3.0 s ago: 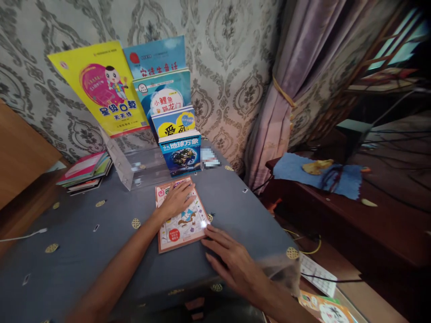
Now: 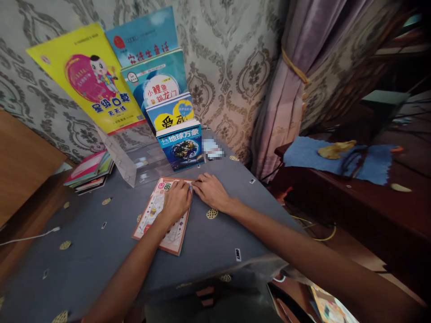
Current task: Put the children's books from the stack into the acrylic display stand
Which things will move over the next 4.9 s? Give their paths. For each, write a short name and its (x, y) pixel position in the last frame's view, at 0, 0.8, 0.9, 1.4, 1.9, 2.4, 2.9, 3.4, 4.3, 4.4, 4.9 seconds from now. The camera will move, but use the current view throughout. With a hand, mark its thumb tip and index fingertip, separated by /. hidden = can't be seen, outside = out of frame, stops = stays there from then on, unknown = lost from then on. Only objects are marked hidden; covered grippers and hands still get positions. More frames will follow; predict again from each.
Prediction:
orange-bordered picture puzzle book: (165, 214) (173, 204) (173, 205) (173, 202) (174, 203) (174, 202) (174, 205) (174, 204) (172, 205) (173, 206) (176, 207)
left hand: (189, 190)/(191, 190) (185, 187)/(187, 181) (188, 195)/(189, 187) (191, 232)/(193, 220) (192, 222)/(195, 222) (193, 221)/(197, 222) (191, 231)/(202, 223) (188, 234)/(201, 223) (167, 211)/(170, 201) (167, 204)/(168, 194) (167, 196)/(165, 187)
right hand: (193, 185)/(193, 186) (186, 177)/(185, 175) (186, 177)/(184, 175) (185, 180)/(184, 174) (186, 181)/(184, 180) (186, 182)/(183, 181) (187, 182)/(184, 181) (187, 196)/(183, 187) (182, 219)/(180, 203) (177, 211)/(178, 197) (177, 194)/(179, 179)

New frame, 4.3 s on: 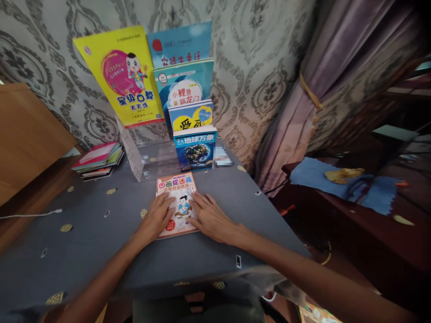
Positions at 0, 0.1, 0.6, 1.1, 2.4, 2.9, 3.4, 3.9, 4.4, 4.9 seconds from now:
orange-bordered picture puzzle book: (178, 204) (178, 205) (179, 206) (179, 207) (174, 214) (177, 208) (178, 195) (172, 207) (176, 197) (163, 178)
left hand: (172, 208)/(175, 200) (172, 201)/(174, 192) (172, 194)/(171, 185) (172, 194)/(171, 185) (158, 179)/(171, 183) (154, 178)/(169, 179) (155, 191)/(161, 186) (149, 208)/(155, 204) (136, 200)/(146, 197) (142, 183)/(148, 180)
right hand: (186, 218)/(185, 203) (182, 210)/(183, 197) (183, 194)/(186, 180) (183, 194)/(186, 181) (175, 195)/(177, 181) (182, 186)/(179, 187) (189, 176)/(185, 174) (186, 192)/(184, 199) (193, 175)/(191, 173) (182, 186)/(179, 188)

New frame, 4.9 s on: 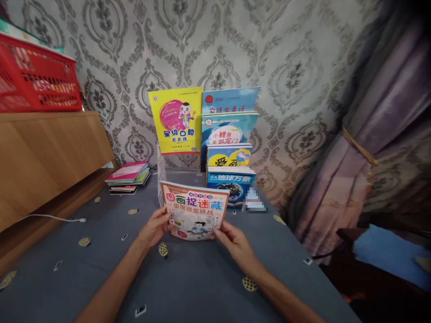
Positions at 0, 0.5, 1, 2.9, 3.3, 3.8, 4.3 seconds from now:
orange-bordered picture puzzle book: (193, 214) (194, 213) (192, 213) (173, 134) (174, 132) (176, 137) (179, 136)
left hand: (172, 214)/(176, 211) (175, 216)/(177, 213) (175, 216)/(177, 212) (148, 144)/(151, 140) (151, 141)/(155, 139) (155, 143)/(159, 140) (158, 138)/(160, 142)
right hand: (213, 229)/(207, 228) (214, 232)/(214, 237) (214, 232)/(214, 237) (193, 138)/(194, 137) (193, 134)/(191, 131) (193, 140)/(191, 135) unknown

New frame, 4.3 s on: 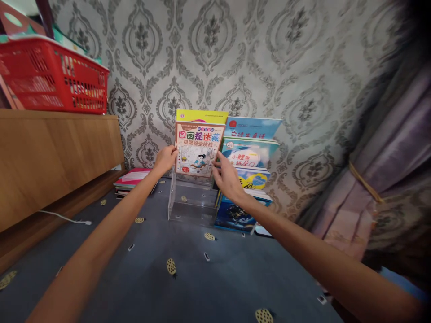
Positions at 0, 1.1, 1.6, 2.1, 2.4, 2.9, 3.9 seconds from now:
orange-bordered picture puzzle book: (197, 152) (197, 161) (196, 160) (197, 160) stops
left hand: (177, 151)/(178, 155) (176, 158)/(177, 161) (177, 159)/(179, 160) (179, 160)/(178, 160) (179, 160)/(178, 159) (179, 160)/(179, 165) (142, 188)/(139, 182)

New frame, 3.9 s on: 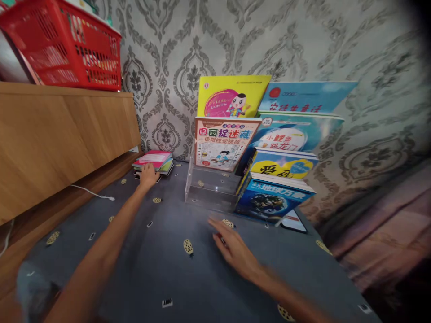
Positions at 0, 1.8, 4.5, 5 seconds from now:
pink book: (154, 159) (159, 153) (144, 156) (144, 156)
left hand: (159, 171)/(156, 165) (152, 157)/(150, 162) (184, 90)/(199, 91) (184, 77)/(200, 84)
right hand: (215, 234)/(205, 220) (215, 245)/(205, 237) unknown

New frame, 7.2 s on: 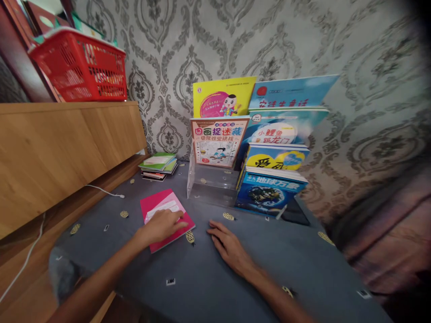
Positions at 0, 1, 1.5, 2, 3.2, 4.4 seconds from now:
pink book: (166, 218) (211, 264) (241, 287) (278, 294) (294, 266) outside
left hand: (184, 221)/(180, 218) (190, 227)/(189, 218) (215, 230)/(222, 228) (236, 234)/(246, 228) (256, 244)/(269, 239) (226, 232)/(237, 217)
right hand: (213, 236)/(205, 232) (210, 246)/(202, 241) (216, 237)/(213, 239) (244, 242)/(233, 229) (270, 251)/(261, 233) (252, 248)/(244, 233)

